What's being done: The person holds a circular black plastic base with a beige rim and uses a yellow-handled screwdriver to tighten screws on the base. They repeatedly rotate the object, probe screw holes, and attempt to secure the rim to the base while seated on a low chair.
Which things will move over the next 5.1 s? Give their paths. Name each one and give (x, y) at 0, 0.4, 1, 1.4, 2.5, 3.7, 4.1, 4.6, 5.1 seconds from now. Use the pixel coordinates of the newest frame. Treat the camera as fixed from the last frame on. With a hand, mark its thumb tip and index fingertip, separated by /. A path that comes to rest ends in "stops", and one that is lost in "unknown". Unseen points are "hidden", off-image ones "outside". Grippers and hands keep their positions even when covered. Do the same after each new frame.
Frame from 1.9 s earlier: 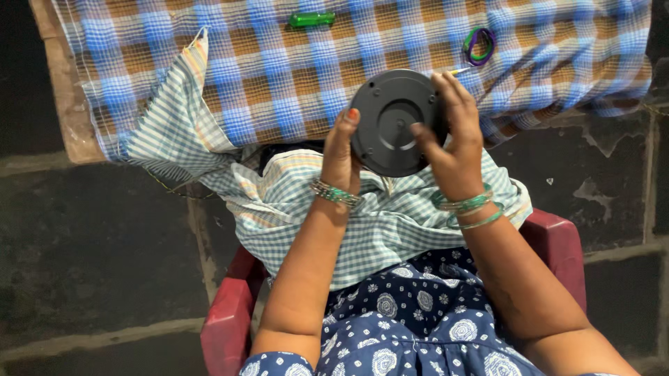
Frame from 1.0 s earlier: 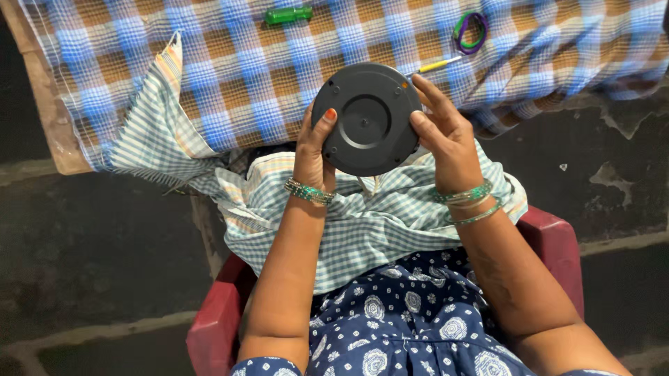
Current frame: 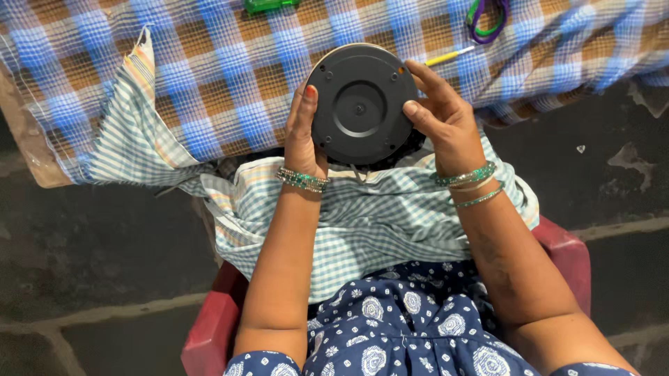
round black plastic reel with beige rim: (361, 106) (364, 84) (366, 74) (355, 80) (404, 56) (351, 93) (352, 101) (382, 104) (374, 105)
left hand: (308, 91)/(322, 74) (303, 63)/(310, 61) (345, 86)/(321, 55) (344, 90)/(311, 51) (446, 77)/(483, 30) (328, 110)/(303, 46) (332, 117)/(313, 47) (319, 68)/(300, 24) (310, 101)/(351, 92)
right hand: (405, 106)/(410, 62) (406, 85)/(406, 53) (403, 90)/(413, 58) (423, 88)/(421, 67) (454, 50)/(425, 37) (434, 43)/(427, 36) (429, 33)/(424, 18) (412, 85)/(401, 60) (415, 93)/(393, 100)

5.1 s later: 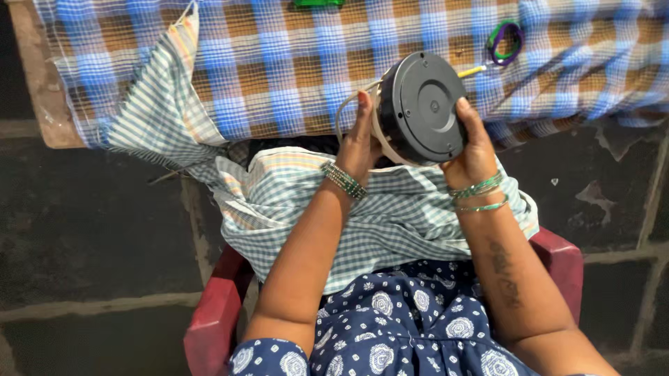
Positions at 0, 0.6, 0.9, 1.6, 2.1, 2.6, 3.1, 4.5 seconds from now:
round black plastic reel with beige rim: (420, 109) (405, 107) (400, 107) (404, 113) (403, 114) (400, 114) (397, 112) (435, 157)
left hand: (361, 96)/(391, 95) (344, 90)/(386, 68) (348, 85)/(391, 61) (350, 84)/(393, 60) (351, 87)/(397, 66) (351, 91)/(399, 76) (361, 88)/(386, 82) (407, 101)/(428, 107)
right hand: (465, 101)/(440, 105) (443, 103)/(425, 99) (399, 144)/(419, 77) (402, 165)/(421, 65) (397, 168)/(416, 70) (404, 138)/(423, 68) (383, 152)/(420, 86) (475, 144)/(444, 118)

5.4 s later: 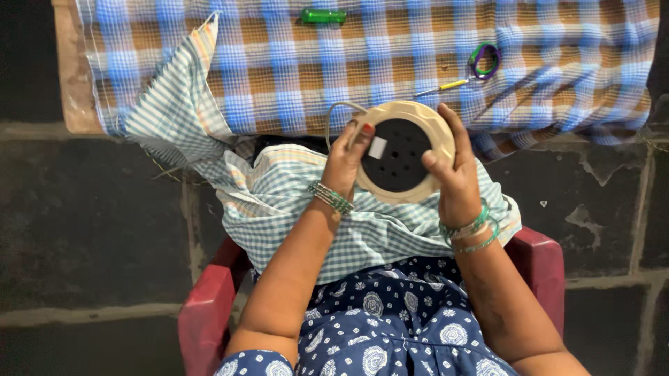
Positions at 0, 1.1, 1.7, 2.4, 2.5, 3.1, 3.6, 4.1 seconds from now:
round black plastic reel with beige rim: (403, 153) (382, 151) (368, 153) (370, 156) (371, 158) (375, 160) stops
left hand: (369, 126)/(375, 112) (327, 124)/(372, 123) (321, 127)/(370, 106) (327, 124)/(374, 105) (328, 125)/(374, 106) (334, 128)/(378, 108) (354, 128)/(377, 107) (338, 125)/(374, 107)
right hand: (425, 158)/(441, 110) (376, 189)/(383, 151) (352, 211)/(379, 123) (347, 216)/(371, 130) (348, 215)/(372, 132) (350, 216)/(383, 131) (374, 210)/(396, 115) (466, 80)/(467, 73)

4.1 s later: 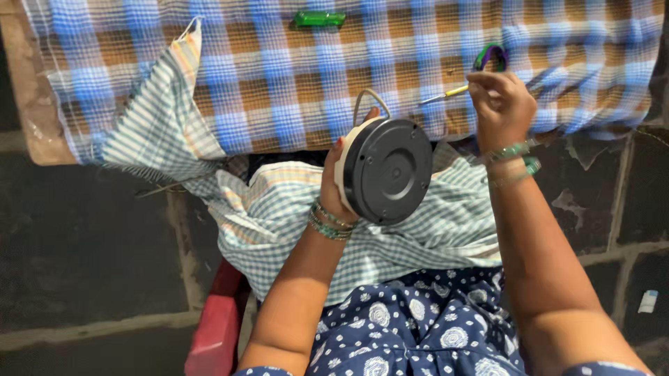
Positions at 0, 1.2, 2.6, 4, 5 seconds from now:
round black plastic reel with beige rim: (385, 171) (386, 168) (383, 172) (413, 155) (457, 156)
left hand: (339, 139)/(375, 116) (346, 133)/(379, 111) (346, 135)/(381, 112) (391, 135)/(396, 94) (451, 141)/(424, 88)
right hand: (472, 84)/(472, 77) (414, 147)/(414, 135) (394, 159)/(397, 131) (419, 184)/(444, 101) (495, 193)/(480, 95)

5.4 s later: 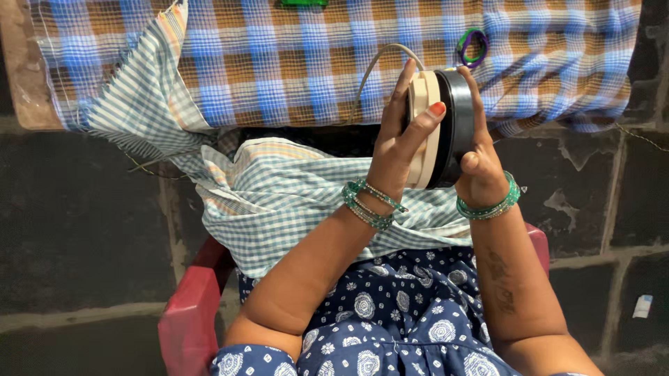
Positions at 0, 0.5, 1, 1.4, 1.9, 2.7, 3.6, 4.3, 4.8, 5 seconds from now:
round black plastic reel with beige rim: (440, 128) (436, 128) (431, 127) (429, 127) (423, 129) (411, 131) (399, 117) (398, 113) (397, 105) (396, 114)
left hand: (435, 112)/(411, 61) (434, 108)/(408, 60) (428, 106)/(407, 61) (423, 103)/(404, 61) (411, 102)/(398, 67) (404, 100)/(394, 69) (386, 109)/(384, 98) (376, 89)/(378, 91) (387, 111)/(371, 92) (386, 117)/(371, 94)
right hand: (471, 159)/(464, 71) (462, 161)/(462, 72) (458, 155)/(455, 71) (454, 153)/(450, 70) (444, 154)/(443, 75) (424, 161)/(431, 79) (366, 150)/(409, 77) (415, 113)/(426, 85) (432, 103)/(439, 80) (476, 99)/(470, 79)

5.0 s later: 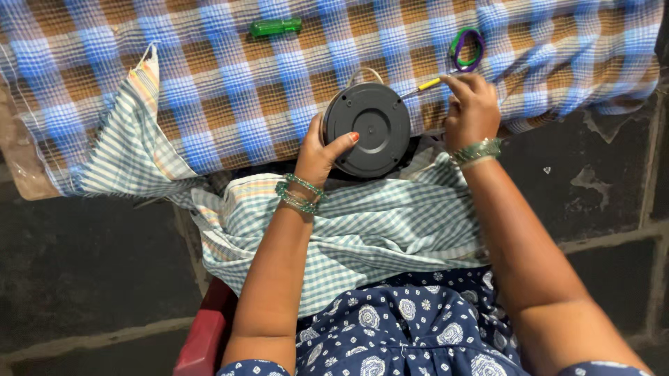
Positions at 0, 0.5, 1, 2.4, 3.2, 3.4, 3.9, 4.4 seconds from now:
yellow-handled screwdriver: (430, 84) (448, 74) (447, 81) hidden hidden hidden hidden hidden
left hand: (355, 136)/(341, 110) (356, 142)/(343, 108) (358, 145)/(346, 109) (362, 141)/(342, 107) (366, 140)/(343, 109) stops
right hand: (454, 100)/(444, 80) (453, 80)/(454, 73) (451, 85)/(442, 68) (384, 105)/(398, 103) (386, 111)/(388, 102) (387, 107)/(398, 99) (388, 111)/(390, 102) (401, 104)/(402, 97)

